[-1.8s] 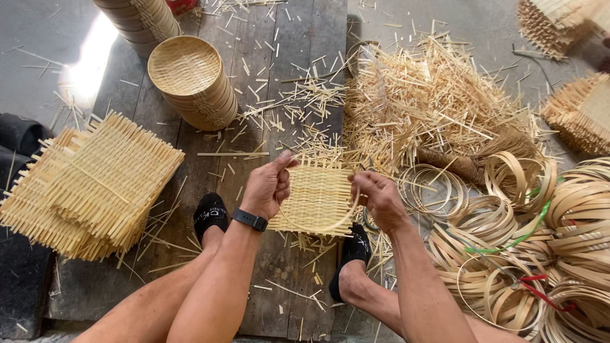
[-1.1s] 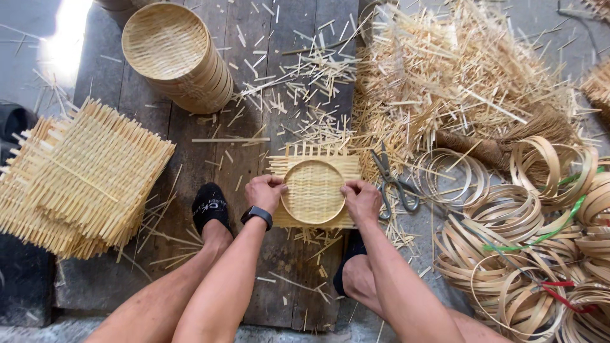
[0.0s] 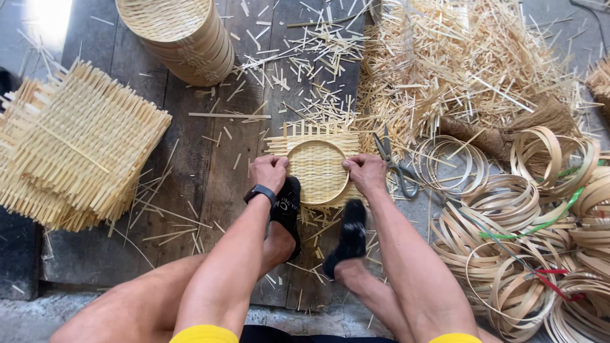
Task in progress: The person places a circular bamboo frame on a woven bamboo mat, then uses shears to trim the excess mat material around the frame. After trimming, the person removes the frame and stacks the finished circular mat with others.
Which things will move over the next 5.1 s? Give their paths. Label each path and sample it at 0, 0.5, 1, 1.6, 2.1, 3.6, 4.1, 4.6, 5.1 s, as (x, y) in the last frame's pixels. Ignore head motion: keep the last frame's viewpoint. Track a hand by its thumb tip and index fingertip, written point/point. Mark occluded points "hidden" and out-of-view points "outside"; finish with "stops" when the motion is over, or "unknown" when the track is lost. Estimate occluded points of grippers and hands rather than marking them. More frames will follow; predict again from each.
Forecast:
woven bamboo mat: (315, 171) (316, 170) (332, 157) (325, 175) (327, 166) (324, 176) (325, 175) (329, 174) (332, 178)
circular bamboo frame: (315, 171) (318, 174) (329, 170) (325, 172) hidden (322, 180) (322, 180) (327, 184) (331, 186)
large metal shears: (393, 166) (393, 166) (393, 166) (393, 166) (393, 166) (397, 176) (377, 205) (379, 192) (379, 189)
round wooden mold with block handle: hidden hidden hidden hidden (327, 154) (323, 180) (323, 180) (331, 185) (335, 188)
left hand: (285, 158)/(281, 160) (291, 151)/(289, 145) (321, 140)/(322, 138) (319, 140)/(317, 146) (321, 193)/(332, 188) (338, 195)/(312, 159) (336, 198)/(314, 161) (337, 207)/(334, 165) (330, 212)/(347, 176)
right hand: (346, 163)/(350, 160) (319, 196)/(324, 153) (313, 200)/(310, 165) (335, 142)/(332, 154) (437, 197)/(440, 199) (385, 187)/(393, 194) (363, 215)/(377, 223) (393, 199)/(399, 195) (388, 197)/(398, 187)

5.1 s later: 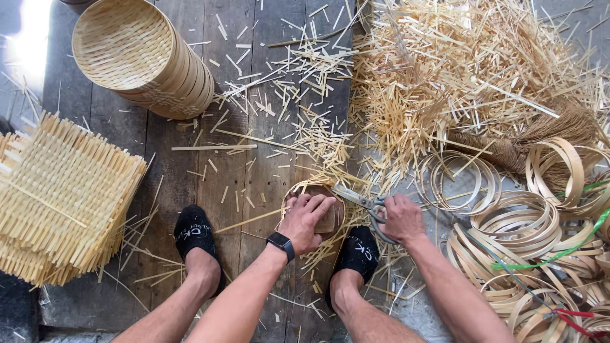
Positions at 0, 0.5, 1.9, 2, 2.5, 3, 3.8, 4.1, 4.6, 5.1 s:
circular bamboo frame: (315, 210) (310, 209) (309, 211) (304, 211) (308, 209) (311, 210) (311, 211) (309, 213) (309, 212) (317, 222)
large metal shears: (369, 206) (360, 200) (356, 197) (361, 201) (367, 203) (375, 203) (360, 204) (357, 204) (393, 192) (391, 192)
round wooden mold with block handle: (319, 212) (312, 212) (311, 212) (308, 211) (310, 209) (314, 210) (313, 212) (311, 213) (310, 213) (318, 226)
left hand: (314, 236)/(331, 199) (327, 231)/(312, 189) (313, 230)/(321, 193) (304, 229)/(322, 196) (323, 231)/(312, 190) (319, 236)/(312, 187) (320, 243)/(325, 195) (313, 247)/(330, 204) (309, 194)/(292, 184) (319, 189)/(314, 192)
right hand: (379, 213)/(389, 203) (368, 210)/(381, 199) (370, 209)/(377, 200) (374, 207)/(382, 203) (377, 205)/(383, 202) (378, 210)/(391, 203) (376, 211)/(384, 210) (370, 215)/(383, 205) (386, 212)/(411, 199) (336, 208)/(339, 210)

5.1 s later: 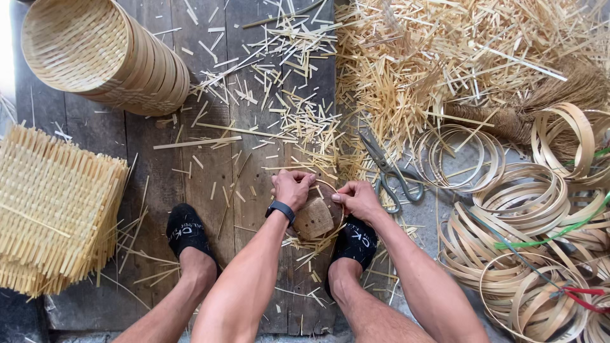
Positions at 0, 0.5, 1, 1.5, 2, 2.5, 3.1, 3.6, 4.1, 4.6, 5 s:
woven bamboo mat: hidden hidden hidden hidden (304, 196) (272, 192) (39, 16) (32, 28) (45, 31) stops
circular bamboo frame: (313, 210) (308, 213) (306, 202) (301, 197) (309, 200) (272, 193) (39, 16) (32, 28) (45, 31) stops
round wooden mold with block handle: (314, 213) (309, 218) (305, 202) (305, 201) (325, 211) (339, 226) (337, 230) (336, 228) (307, 224) (285, 204) (285, 204)
woven bamboo mat: (51, 202) (51, 202) (51, 202) (51, 202) (51, 202) (51, 202) (51, 202) (51, 202) (51, 202) (51, 202) (36, 207)
left hand: (313, 175)/(307, 178) (282, 201)/(278, 200) (273, 202)/(281, 204) (283, 215)/(286, 212) (290, 193)/(300, 183) (299, 222)/(291, 199) (75, 78)/(85, 61) (69, 88)/(80, 70) (287, 196)/(294, 191) (113, 209)/(42, 179) (36, 223)/(5, 236)
right hand: (331, 194)/(335, 195) (335, 210)/(337, 209) (337, 214)/(334, 213) (334, 206)/(330, 204) (323, 227)/(330, 192) (355, 232)/(343, 208) (359, 231)/(347, 208) (359, 228)/(347, 205) (339, 219)/(320, 198) (328, 214)/(323, 217) (331, 213)/(325, 213)

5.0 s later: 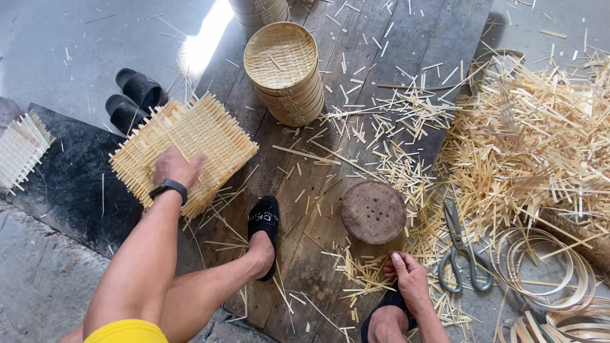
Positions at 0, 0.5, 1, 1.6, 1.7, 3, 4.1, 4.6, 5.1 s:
woven bamboo mat: (195, 152) (171, 142) (369, 199) (370, 217) (368, 217) (387, 221) stops
circular bamboo frame: hidden hidden hidden hidden hidden (544, 232) (408, 215) (406, 242) (394, 224)
left hand: (200, 159)/(179, 160) (125, 146)/(122, 149) (315, 184)/(309, 168) (342, 204)/(334, 191) (342, 206)/(333, 192) (488, 228)/(498, 222) (364, 174)/(384, 187) (378, 180)/(369, 200) (352, 174)/(363, 182)
right hand: (395, 255)/(387, 254) (396, 258)/(389, 255) (443, 236)/(414, 227) (401, 230)/(405, 223) (399, 230)/(403, 224) (496, 275)/(516, 271) (509, 217)/(472, 216) (480, 218)/(466, 246) (460, 228)/(444, 222)

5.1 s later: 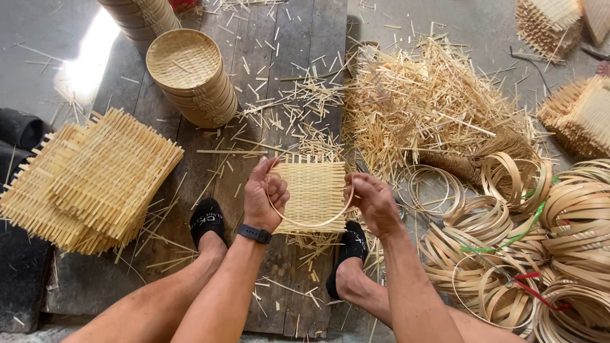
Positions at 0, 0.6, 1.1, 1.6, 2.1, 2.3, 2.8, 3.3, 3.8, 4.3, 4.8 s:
large metal shears: (362, 168) (362, 168) (362, 168) (362, 168) (362, 168) (362, 168) (362, 168) (362, 168) (362, 168) (386, 190) (350, 184)
round wooden mold with block handle: hidden hidden hidden hidden hidden hidden hidden hidden (307, 205) (317, 189) (312, 194)
woven bamboo mat: (309, 196) (309, 196) (309, 196) (309, 196) (298, 190) (312, 179) (303, 185) (304, 192) (315, 202) (326, 172) (315, 175)
circular bamboo frame: (310, 193) (303, 198) (302, 200) (304, 203) (303, 201) (313, 199) (308, 195) (305, 201) (307, 207) (316, 190) (310, 193)
left hand: (264, 162)/(275, 166) (275, 197)/(272, 192) (275, 197)/(271, 194) (277, 198)/(272, 196) (287, 178)/(287, 173) (303, 173)/(304, 170) (303, 173)/(304, 173) (304, 173)/(302, 172) (296, 236)/(305, 230) (327, 206)/(315, 171) (329, 211)/(305, 177)
right hand: (357, 179)/(346, 180) (331, 195)/(334, 190) (331, 194)/(333, 190) (330, 197)/(332, 193) (301, 222)/(306, 185) (296, 220)/(297, 186) (305, 172)/(304, 169) (339, 157)/(330, 158) (389, 224)/(393, 219) (377, 230)/(381, 219) (337, 228)/(347, 236)

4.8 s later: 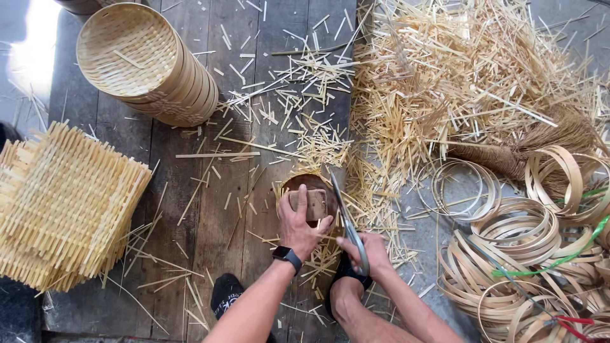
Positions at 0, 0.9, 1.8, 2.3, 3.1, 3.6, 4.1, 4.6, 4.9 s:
large metal shears: (350, 227) (371, 214) (365, 200) (361, 199) (367, 199) (359, 198) (360, 198) (361, 201) (372, 200)
round wooden mold with block handle: (310, 202) (317, 200) (324, 212) (323, 206) (312, 205) (313, 205) (315, 207) (319, 212) (321, 213)
circular bamboo frame: (308, 201) (313, 198) (320, 210) (319, 205) (309, 204) (312, 205) (314, 207) (316, 211) (318, 211)
left hand: (330, 221)/(302, 183) (331, 215)/(303, 179) (320, 234)/(335, 190) (326, 225)/(316, 184) (324, 229)/(328, 200) (330, 223)/(310, 182) (324, 224)/(310, 184) (314, 234)/(332, 195) (314, 235)/(333, 201)
right hand: (340, 239)/(351, 245) (371, 231)/(389, 217) (373, 211)/(387, 201) (370, 210)/(385, 199) (374, 211)/(391, 201) (366, 209)/(383, 199) (368, 211)/(385, 199) (374, 210)/(388, 199) (388, 209)/(394, 211)

